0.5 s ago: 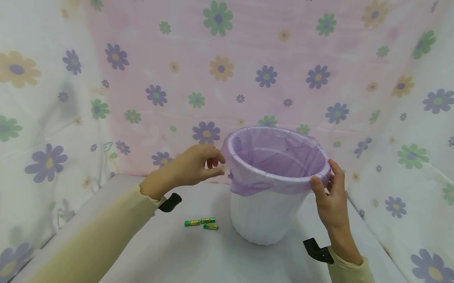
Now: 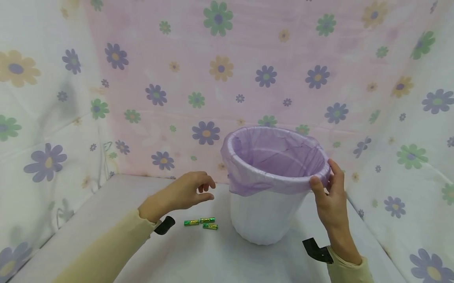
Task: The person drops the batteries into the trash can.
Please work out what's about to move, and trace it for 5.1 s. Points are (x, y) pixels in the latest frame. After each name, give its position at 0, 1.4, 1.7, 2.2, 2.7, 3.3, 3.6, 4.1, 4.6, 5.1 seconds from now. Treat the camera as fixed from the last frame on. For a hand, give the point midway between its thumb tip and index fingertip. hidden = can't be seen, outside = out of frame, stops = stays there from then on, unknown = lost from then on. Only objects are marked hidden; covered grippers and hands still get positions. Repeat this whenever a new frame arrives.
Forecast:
green and gold battery: (192, 222) (195, 223) (196, 225) (196, 226) (196, 222) (199, 201) (202, 185) (218, 160) (241, 144) (266, 147)
left hand: (209, 194) (193, 225) (193, 228) (193, 229) (194, 225) (196, 205) (199, 190) (212, 164) (236, 149) (260, 152)

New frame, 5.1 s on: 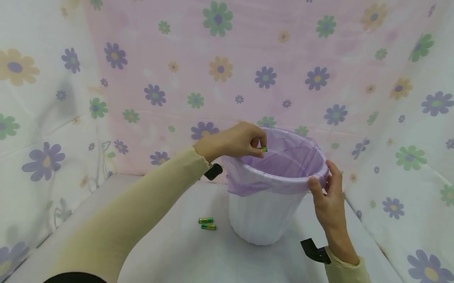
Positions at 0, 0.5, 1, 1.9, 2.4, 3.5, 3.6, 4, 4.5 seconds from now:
green and gold battery: (263, 149) (274, 152) (278, 155) hidden hidden hidden hidden hidden hidden
left hand: (258, 153) (270, 156) (273, 160) (273, 160) (264, 157) (217, 175) (215, 179) (214, 198) (212, 219)

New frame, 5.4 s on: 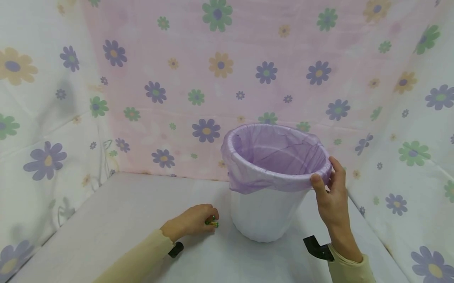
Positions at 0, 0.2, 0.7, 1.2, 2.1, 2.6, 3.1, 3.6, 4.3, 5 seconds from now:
green and gold battery: (212, 223) (212, 225) (213, 229) (213, 228) (204, 193) (204, 167) (223, 143) (250, 140) (276, 150) (278, 153)
left hand: (212, 226) (210, 229) (210, 232) (210, 231) (200, 196) (201, 171) (219, 146) (244, 144) (270, 153) (273, 157)

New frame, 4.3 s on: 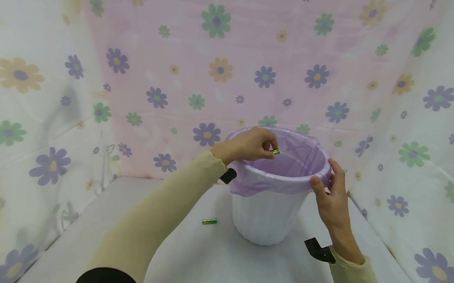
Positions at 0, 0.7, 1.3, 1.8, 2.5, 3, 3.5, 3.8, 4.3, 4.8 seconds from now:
left hand: (270, 155) (273, 159) (272, 159) (263, 154) (230, 150) (213, 166) (213, 193) (212, 204) (211, 215) (211, 221)

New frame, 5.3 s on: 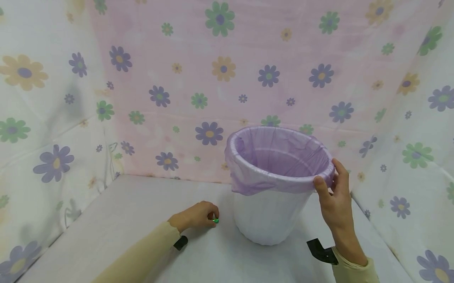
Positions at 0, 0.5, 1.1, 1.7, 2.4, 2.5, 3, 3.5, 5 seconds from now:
green and gold battery: (214, 220) (214, 221) (209, 216) (203, 202) (206, 170) (206, 164) (223, 147) (250, 143) (277, 154)
left hand: (213, 223) (212, 223) (206, 218) (202, 205) (203, 173) (204, 168) (221, 150) (247, 147) (273, 157)

